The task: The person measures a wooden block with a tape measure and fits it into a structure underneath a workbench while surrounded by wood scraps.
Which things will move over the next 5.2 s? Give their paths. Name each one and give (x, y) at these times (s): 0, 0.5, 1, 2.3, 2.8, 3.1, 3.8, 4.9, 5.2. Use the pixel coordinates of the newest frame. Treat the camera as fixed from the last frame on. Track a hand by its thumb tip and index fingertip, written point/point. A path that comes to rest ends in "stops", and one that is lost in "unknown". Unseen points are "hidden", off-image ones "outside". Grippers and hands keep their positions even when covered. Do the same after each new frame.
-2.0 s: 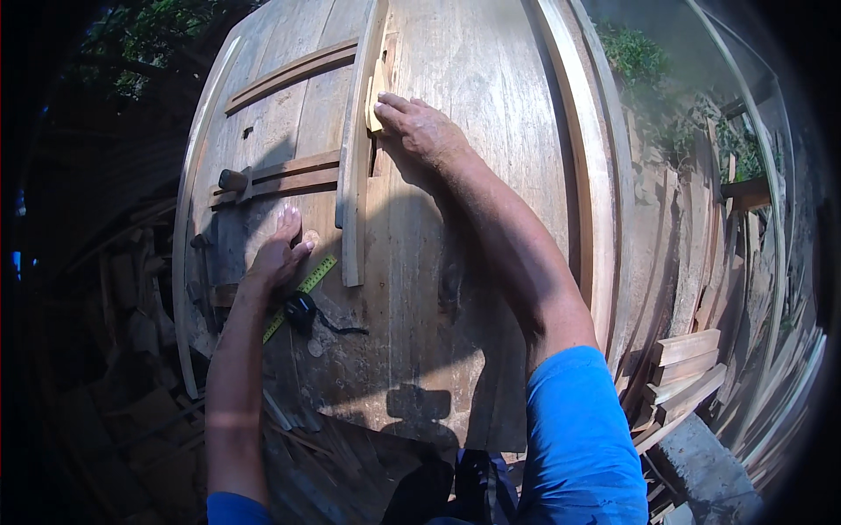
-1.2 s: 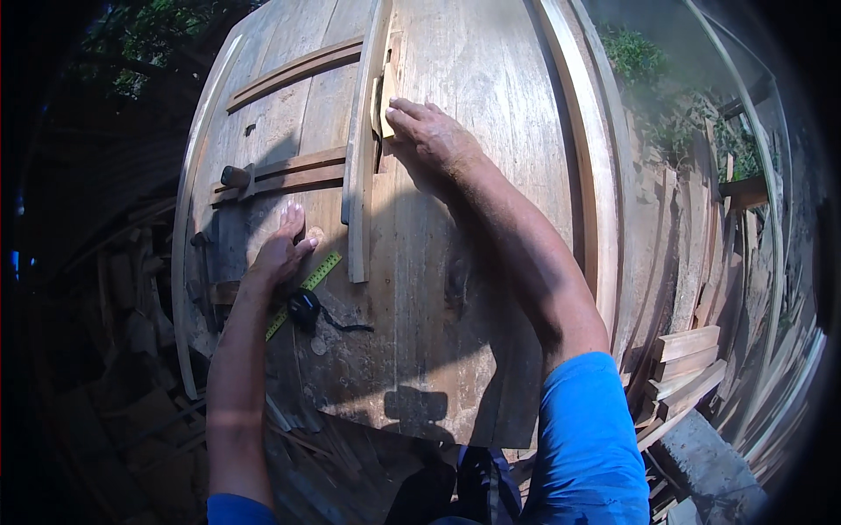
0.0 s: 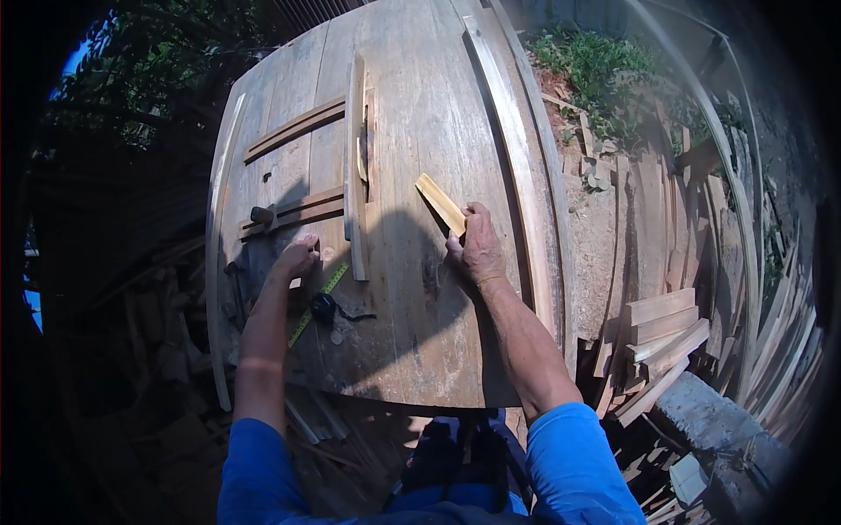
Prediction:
yellow wooden wedge: (443, 206) (456, 201) (445, 195) (365, 197) (421, 228) (430, 243) (439, 411) (413, 347) (415, 339)
small thin yellow wood shim: (361, 160) (361, 160) (361, 160) (359, 166) (392, 332) stops
left hand: (316, 257)/(313, 235) (307, 255)/(298, 262) (504, 365)/(504, 349) (503, 322)/(508, 306) (511, 340)/(504, 313) (492, 332)/(488, 328) (371, 385)/(360, 371) (379, 359)/(366, 340) (381, 357)/(371, 338)
right hand: (452, 236)/(467, 213) (458, 229)/(476, 207) (460, 226)/(464, 193) (396, 217)/(400, 199) (457, 238)/(453, 226) (457, 294)/(457, 255) (413, 446)/(416, 430) (391, 390)/(388, 386) (385, 377)/(392, 377)

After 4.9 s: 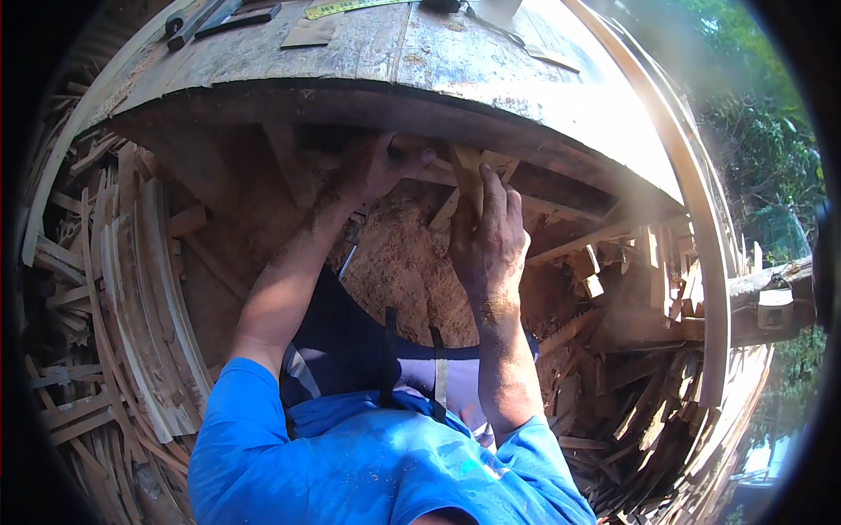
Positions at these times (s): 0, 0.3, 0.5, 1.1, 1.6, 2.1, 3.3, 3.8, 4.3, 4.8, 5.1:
yellow wooden wedge: (467, 177) (471, 167) (466, 158) (509, 281) (474, 333) (450, 365) hidden hidden hidden hidden hidden
wide grey wooden block: hidden hidden hidden hidden (561, 421) (545, 426) (487, 237) (453, 159) (481, 186) (449, 150) (459, 154)
short wide yellow board: (418, 147) (419, 150) (414, 145) hidden hidden hidden (436, 146) (412, 136) (399, 146) (350, 141) (344, 130)
left hand: (431, 157)/(414, 118) (433, 156)/(420, 123) (428, 150)/(415, 117) (416, 188)/(394, 125) (365, 148)/(355, 106) (311, 104)/(307, 77) (407, 133)/(406, 117) (404, 124)/(409, 111) (360, 125)/(361, 122) (320, 135)/(315, 121) (312, 135)/(306, 123)
right hand: (468, 200)/(486, 170) (460, 172)/(491, 161) (448, 155)/(482, 152) (510, 316)/(520, 297) (480, 376)/(489, 373) (514, 425)/(526, 434) (501, 302)/(515, 260) (447, 201)/(471, 162) (471, 229)/(497, 192) (424, 177)/(462, 156) (429, 188)/(486, 159)

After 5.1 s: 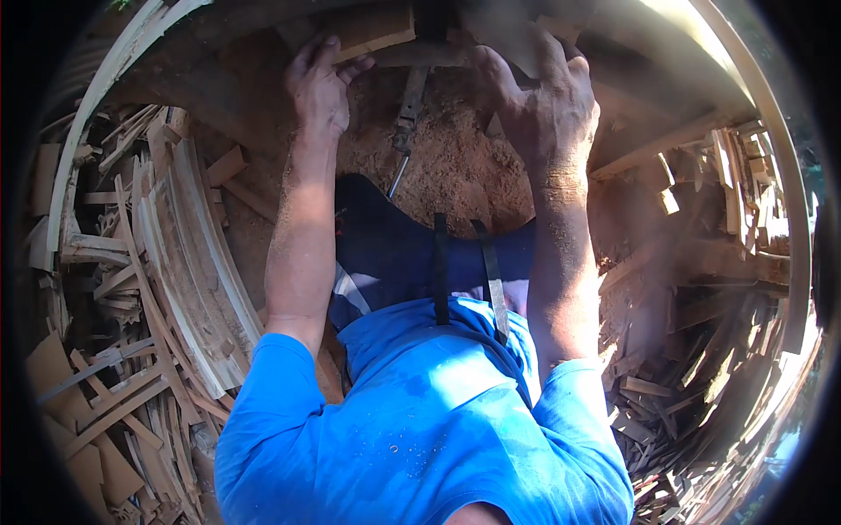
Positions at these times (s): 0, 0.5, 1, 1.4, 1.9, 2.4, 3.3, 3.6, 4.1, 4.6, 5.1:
yellow wooden wedge: hidden hidden hidden (566, 279) (559, 52) (527, 26) (572, 97) (566, 88) (565, 112) (563, 46) (554, 38)
wide grey wooden block: (506, 37) (483, 46) (472, 41) (465, 38) (493, 51) (504, 43) (504, 43) (504, 43) hidden hidden hidden
short wide yellow board: (372, 29) (387, 30) hidden hidden hidden (388, 30) (373, 24) (387, 31) (494, 38) (494, 35) (494, 29)
left hand: (335, 36)/(329, 31) (362, 34)/(336, 20) (455, 25)/(450, 21) (440, 19)/(422, 7) (456, 20)/(446, 14) (470, 22)/(463, 17) (379, 52)/(361, 32) (369, 68)/(353, 34) (467, 84)/(449, 27) (514, 55)/(434, 12) (504, 67)/(442, 4)
right hand: (476, 56)/(537, 28) (589, 160)/(612, 153) (532, 289)/(540, 293) (566, 284)/(568, 278) (598, 108)/(607, 75) (517, 31)/(544, 17) (597, 143)/(600, 117) (587, 129)/(604, 109) (564, 157)/(580, 135) (592, 87)/(605, 64) (561, 70)/(576, 50)

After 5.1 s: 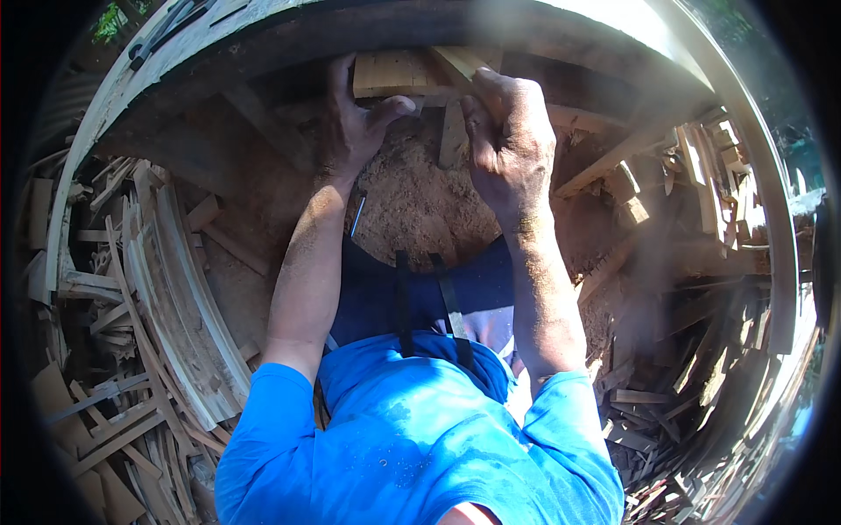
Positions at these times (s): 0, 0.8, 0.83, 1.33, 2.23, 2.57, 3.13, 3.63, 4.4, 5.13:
left hand: (419, 107)/(364, 51) (423, 96)/(381, 50) (421, 96)/(383, 53) (389, 64)/(394, 50) (377, 78)/(382, 69) (372, 78)/(379, 64) (337, 40)/(353, 29) (336, 81)/(327, 63) outside outside
right hand: (473, 100)/(486, 76) (499, 62)/(485, 75) (497, 64)/(482, 78) (530, 41)/(548, 13) (522, 41)/(545, 23) (499, 22)/(541, 5) (539, 161)/(566, 139) (468, 175)/(489, 159) outside outside

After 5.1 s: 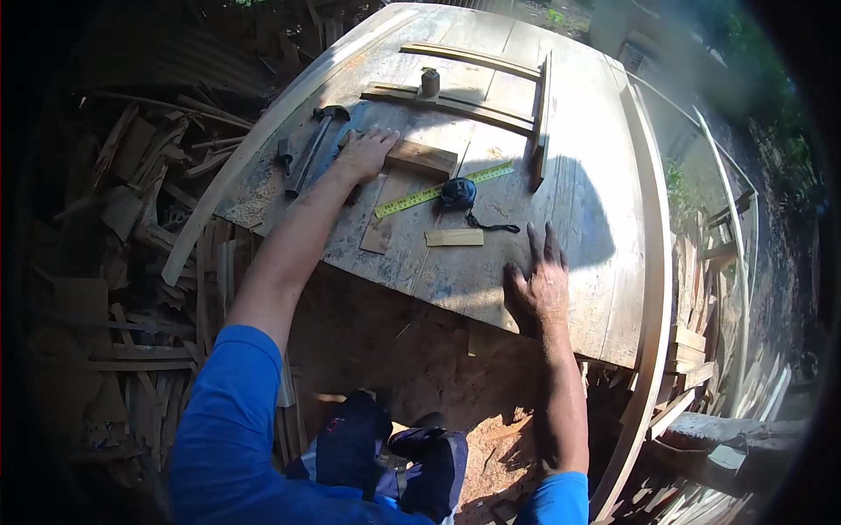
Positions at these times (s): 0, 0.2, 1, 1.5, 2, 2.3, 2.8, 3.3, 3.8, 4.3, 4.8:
long slotted wooden block: (407, 155) (405, 156) (504, 203) (594, 181) (576, 102) (577, 90) (574, 88) (580, 91) (577, 89) stops
left hand: (376, 159)/(396, 133) (375, 157)/(391, 136) (492, 223)/(503, 212) (584, 224)/(581, 183) (597, 111)/(582, 67) (587, 96)/(582, 68) (580, 89)/(574, 71) (591, 88)/(582, 68) (588, 84)/(582, 59) (582, 78)/(580, 58) (581, 78)/(579, 75)
right hand: (515, 267)/(533, 226) (524, 266)/(537, 235) (528, 270)/(536, 247) (565, 239)/(590, 185) (551, 147)/(556, 125) (555, 129)/(564, 105) (555, 122)/(566, 106) (554, 128)/(566, 107) (554, 121)/(566, 105) (557, 116)/(566, 99) (556, 118)/(566, 95)

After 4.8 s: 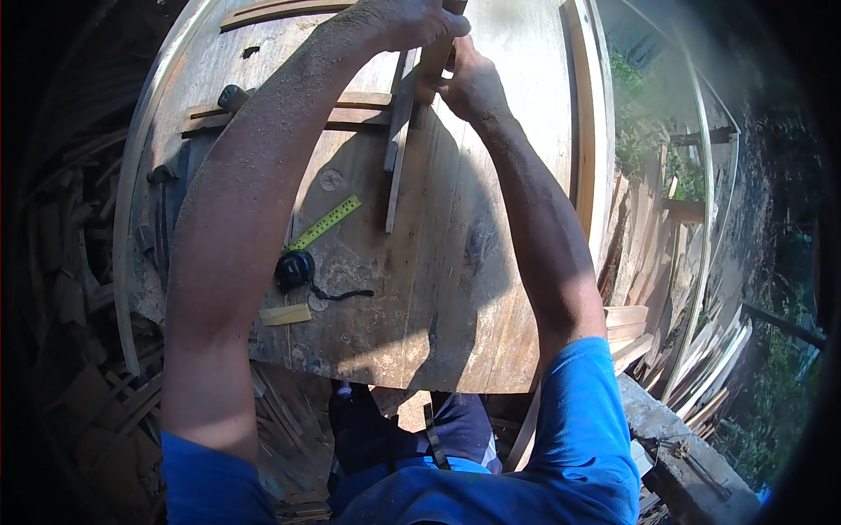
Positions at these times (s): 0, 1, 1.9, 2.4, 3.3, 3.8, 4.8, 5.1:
long slotted wooden block: (435, 55) (434, 41) (443, 23) (449, 1) (496, 4) (498, 304) (196, 503) outside
black tape measure with yellow blade: (294, 269) (294, 269) (294, 269) (294, 269) (294, 269) (294, 269) (309, 247) (299, 235)
left hand: (454, 29)/(455, 18) (447, 23)/(450, 29) (456, 6)/outside outside (507, 46)/(535, 19) (471, 315)/(439, 242) (190, 493)/(184, 455) (192, 519)/(173, 479)
right hand: (429, 80)/(443, 42) (426, 64)/(444, 30) (434, 51)/(452, 21) (444, 33)/(461, 3) (491, 15)/outside (499, 288)/(510, 266) (303, 241)/(305, 221) (294, 234)/(294, 220)

